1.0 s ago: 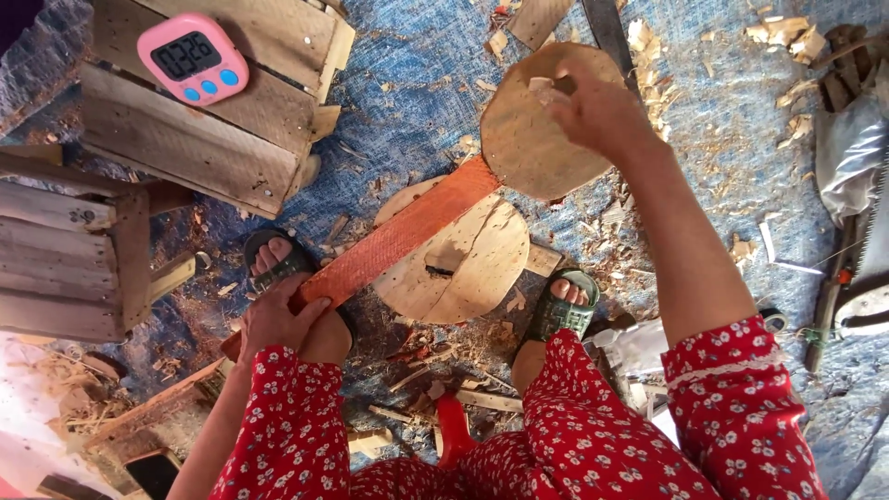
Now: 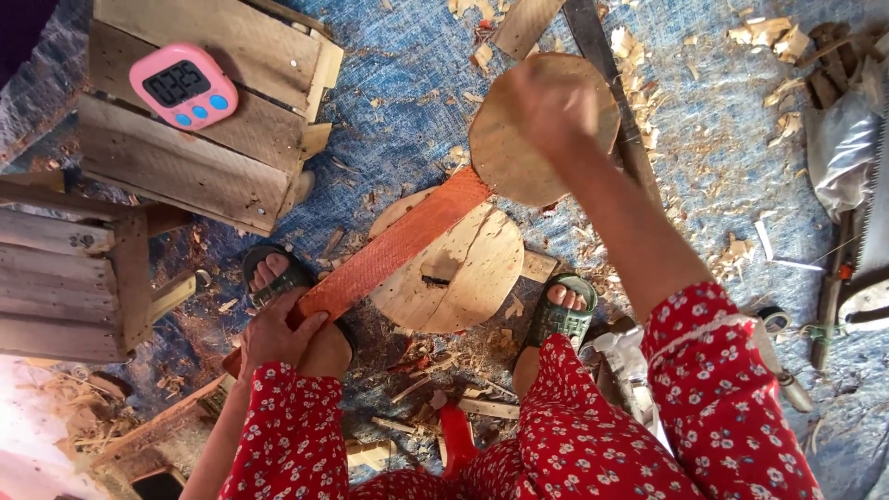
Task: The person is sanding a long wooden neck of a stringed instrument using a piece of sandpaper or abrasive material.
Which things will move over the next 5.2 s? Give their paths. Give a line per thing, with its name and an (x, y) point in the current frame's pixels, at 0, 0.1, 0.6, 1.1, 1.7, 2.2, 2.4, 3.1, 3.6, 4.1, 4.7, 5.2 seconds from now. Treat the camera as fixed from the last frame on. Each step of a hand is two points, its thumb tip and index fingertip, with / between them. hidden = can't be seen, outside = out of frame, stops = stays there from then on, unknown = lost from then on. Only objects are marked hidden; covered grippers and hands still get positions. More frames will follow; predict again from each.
small piece of sandpaper: (532, 76) (560, 43) (589, 68) (610, 113) (543, 180) (489, 172) (523, 139) (594, 52) (615, 81) (617, 109) (591, 163) (540, 190)
right hand: (520, 107)/(513, 90) (562, 66)/(563, 60) (597, 113)/(593, 99) (608, 138)/(610, 149) (547, 198)/(553, 213) (511, 198)/(502, 182) (530, 159)/(527, 156) (601, 97)/(597, 72) (616, 118)/(618, 106) (615, 130)/(619, 142) (598, 178)/(594, 179) (565, 201)/(566, 208)

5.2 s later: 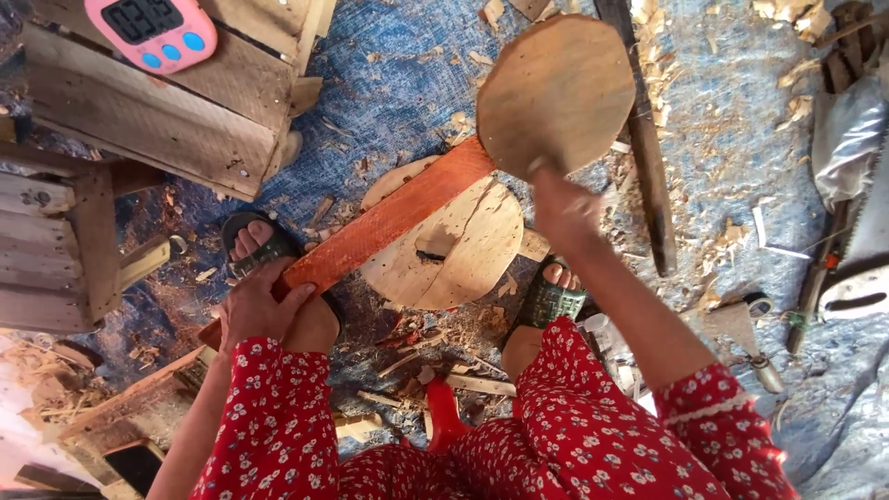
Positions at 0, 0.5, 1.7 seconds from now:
small piece of sandpaper: (539, 165) (524, 150) (595, 8)
right hand: (564, 178)/(565, 186) (550, 169)/(545, 147) (585, 37)/(597, 21)

